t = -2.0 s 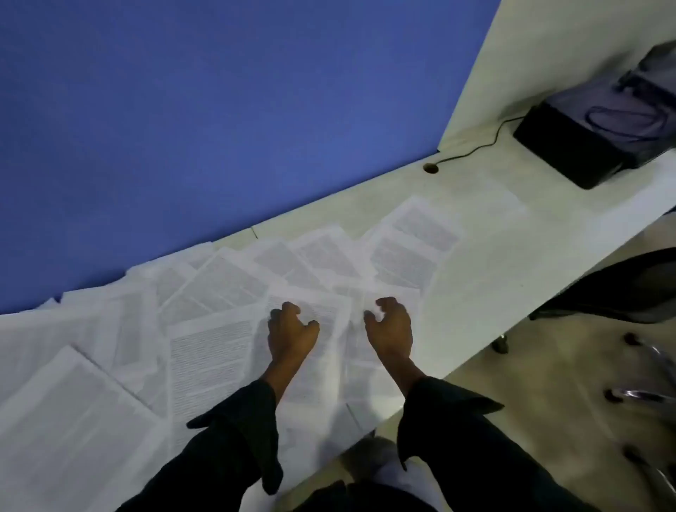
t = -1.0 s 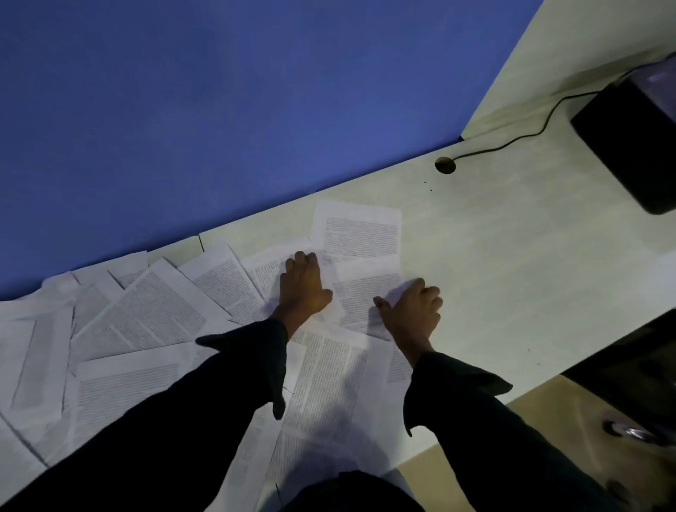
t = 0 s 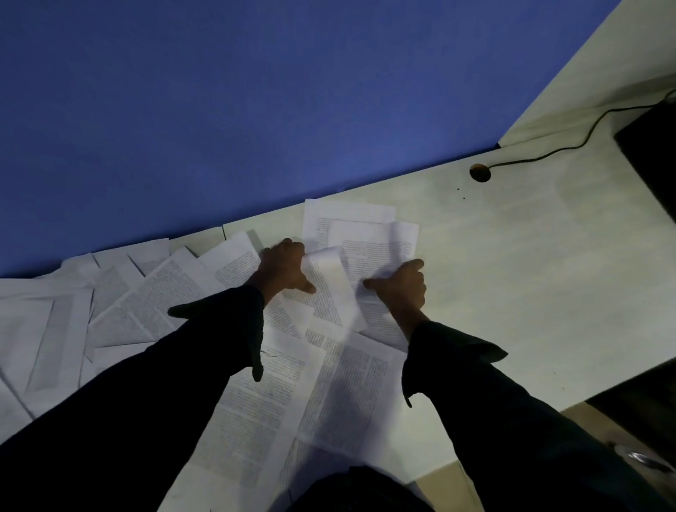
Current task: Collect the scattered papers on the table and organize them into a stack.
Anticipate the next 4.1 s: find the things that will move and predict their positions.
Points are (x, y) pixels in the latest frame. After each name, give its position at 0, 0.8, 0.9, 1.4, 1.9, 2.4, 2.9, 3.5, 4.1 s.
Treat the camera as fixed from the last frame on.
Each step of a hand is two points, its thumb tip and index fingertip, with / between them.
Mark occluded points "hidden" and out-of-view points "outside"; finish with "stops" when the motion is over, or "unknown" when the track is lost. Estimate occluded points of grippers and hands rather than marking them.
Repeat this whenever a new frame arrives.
stack of printed papers: (359, 280) (346, 285) (345, 283) (355, 360) (341, 411) (373, 371) (361, 411) (371, 487) outside
left hand: (318, 289)/(300, 256) (308, 267)/(301, 262) (308, 265)/(290, 256) (298, 327)/(274, 307) (336, 411)/(319, 344) (259, 384)/(195, 364) (281, 368)/(270, 363) (339, 436)/(349, 390) (321, 458)/(330, 408)
right hand: (362, 284)/(407, 271) (365, 270)/(371, 283) (362, 294)/(373, 286) (380, 347)/(382, 340) (363, 406)/(357, 377) (400, 395)/(410, 376) (411, 425)/(420, 410) (445, 454)/(428, 440) (378, 443)/(377, 411)

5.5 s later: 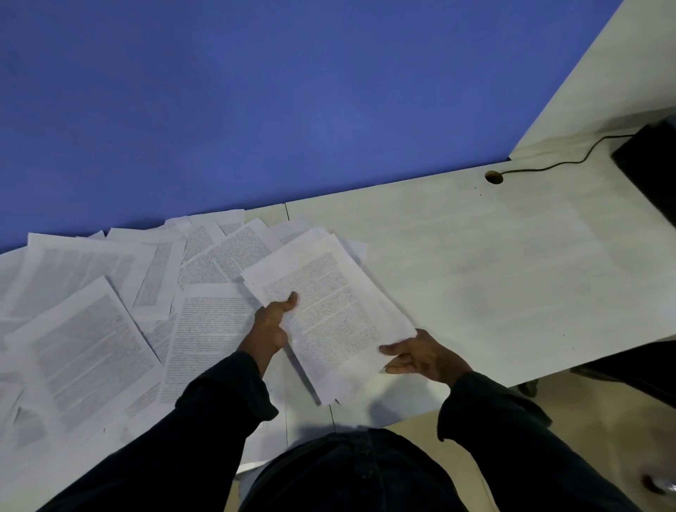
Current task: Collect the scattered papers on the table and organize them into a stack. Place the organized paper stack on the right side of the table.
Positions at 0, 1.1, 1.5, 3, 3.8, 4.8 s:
stack of printed papers: (327, 314) (284, 307) (260, 284) (415, 344) (436, 332) (436, 332)
stack of printed papers: (211, 333) (211, 333) (211, 333) (211, 333) (198, 343) (237, 316)
left hand: (303, 291)/(298, 295) (218, 307)/(229, 294) (234, 307)/(229, 288) (397, 349)/(378, 341) (202, 362)/(154, 358) (221, 313)/(214, 323)
right hand: (379, 353)/(379, 338) (308, 319)/(309, 300) (272, 318)/(279, 298) (468, 358)/(483, 343) (238, 360)/(293, 359) (280, 331)/(299, 323)

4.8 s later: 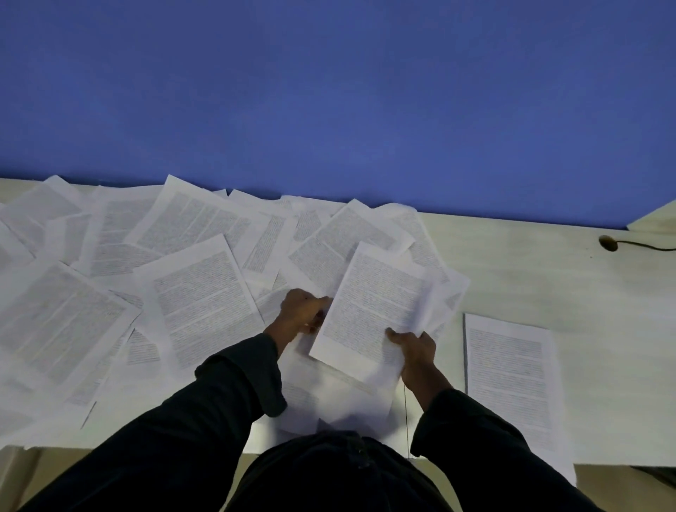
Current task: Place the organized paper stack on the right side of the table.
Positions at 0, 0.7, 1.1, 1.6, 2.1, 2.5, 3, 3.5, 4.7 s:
stack of printed papers: (372, 314) (367, 272) (369, 280) (369, 316) (338, 321) (352, 323) (367, 341) (377, 350) (352, 340)
left hand: (333, 301)/(321, 308) (341, 243)/(314, 234) (349, 263)/(315, 259) (342, 320)/(333, 308) (320, 344)/(314, 338) (330, 338)/(330, 338) (335, 329)/(329, 328) (341, 378)/(322, 386) (329, 325)/(337, 295)
right hand: (383, 335)/(397, 333) (371, 278)/(382, 273) (385, 290)/(391, 280) (396, 311)/(394, 306) (414, 331)/(416, 330) (379, 391)/(368, 384) (403, 342)/(407, 335) (426, 315)/(416, 327) (422, 261)/(392, 271)

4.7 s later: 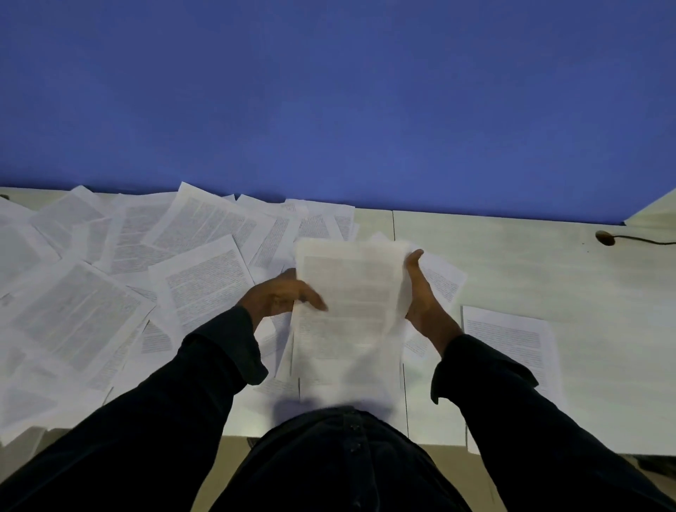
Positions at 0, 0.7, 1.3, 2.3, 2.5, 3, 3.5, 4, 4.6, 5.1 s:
stack of printed papers: (349, 322) (351, 343) (269, 311) (279, 313) (299, 301) (338, 237) (379, 282) (332, 287) (343, 333) (350, 325)
left hand: (327, 309)/(335, 283) (337, 362)/(336, 344) (272, 314)/(271, 320) (276, 317)/(279, 314) (294, 304)/(299, 302) (336, 239)/(333, 231) (370, 254)/(365, 238) (317, 284)/(308, 274) (332, 329)/(321, 303) (328, 325)/(335, 299)
right hand: (412, 247)/(388, 261) (358, 331)/(361, 328) (379, 326)/(431, 349) (364, 305)/(378, 299) (413, 305)/(423, 313) (476, 321)/(490, 337) (449, 315)/(449, 307) (413, 323)/(419, 322) (377, 325)/(378, 323) (375, 326)/(368, 304)

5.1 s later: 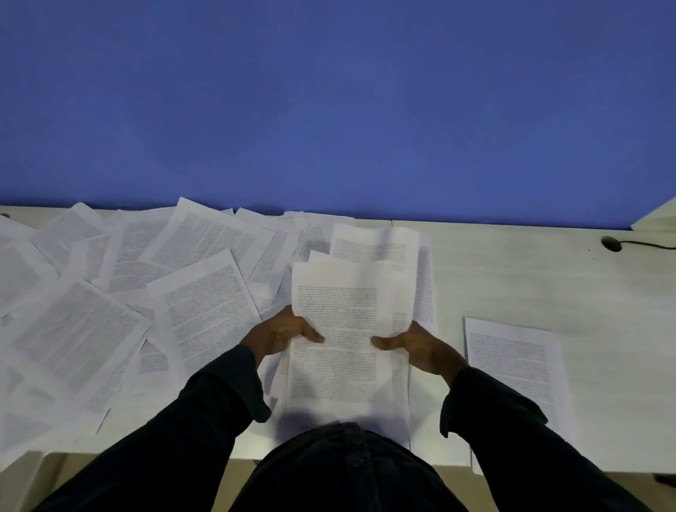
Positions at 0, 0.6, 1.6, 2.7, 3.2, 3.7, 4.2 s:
stack of printed papers: (349, 343) (349, 342) (328, 316) (348, 305) (336, 335) (340, 362) (374, 358)
left hand: (325, 344)/(334, 316) (322, 355)/(331, 333) (312, 324)/(315, 319) (302, 302)/(312, 305) (314, 318)/(319, 311) (328, 371)/(327, 353) (371, 372)/(366, 348)
right hand: (373, 344)/(367, 320) (372, 346)/(370, 327) (360, 350)/(361, 330) (365, 335)/(367, 315) (376, 327)/(362, 323) (373, 365)/(362, 357) (395, 386)/(392, 364)

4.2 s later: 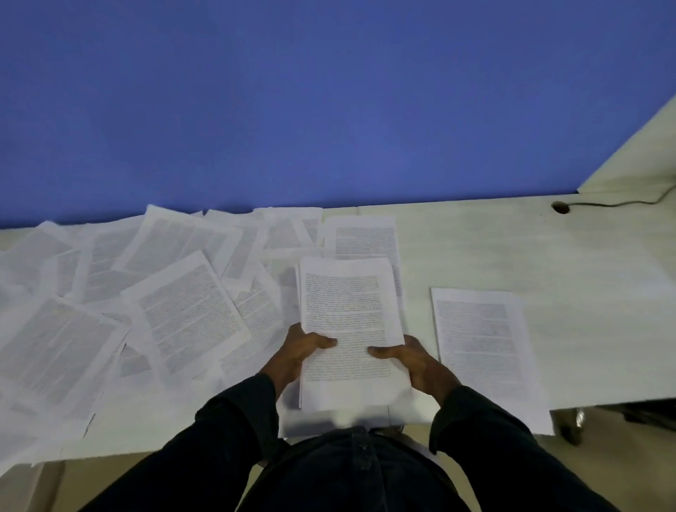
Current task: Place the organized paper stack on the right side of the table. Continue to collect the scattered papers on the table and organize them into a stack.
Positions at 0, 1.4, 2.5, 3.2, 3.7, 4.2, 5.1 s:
stack of printed papers: (350, 333) (485, 337) stops
bunch of printed sheets: (362, 248) (370, 255) (269, 270) (274, 269) (334, 271) (420, 261) (305, 311)
printed paper sheet: (187, 314) (187, 314) (190, 303) (232, 286) (253, 294) (286, 316) (317, 323)
left hand: (343, 342)/(338, 321) (279, 346)/(261, 340) (180, 319)/(152, 347) (215, 314)/(210, 312) (231, 315)/(230, 311) (249, 330)/(252, 325) (305, 317)/(298, 308)
right hand: (366, 352)/(364, 334) (344, 309)/(355, 279) (291, 270)/(323, 275) (314, 309)/(325, 303) (357, 305)/(363, 304) (402, 285)/(405, 291) (345, 335)/(364, 341)

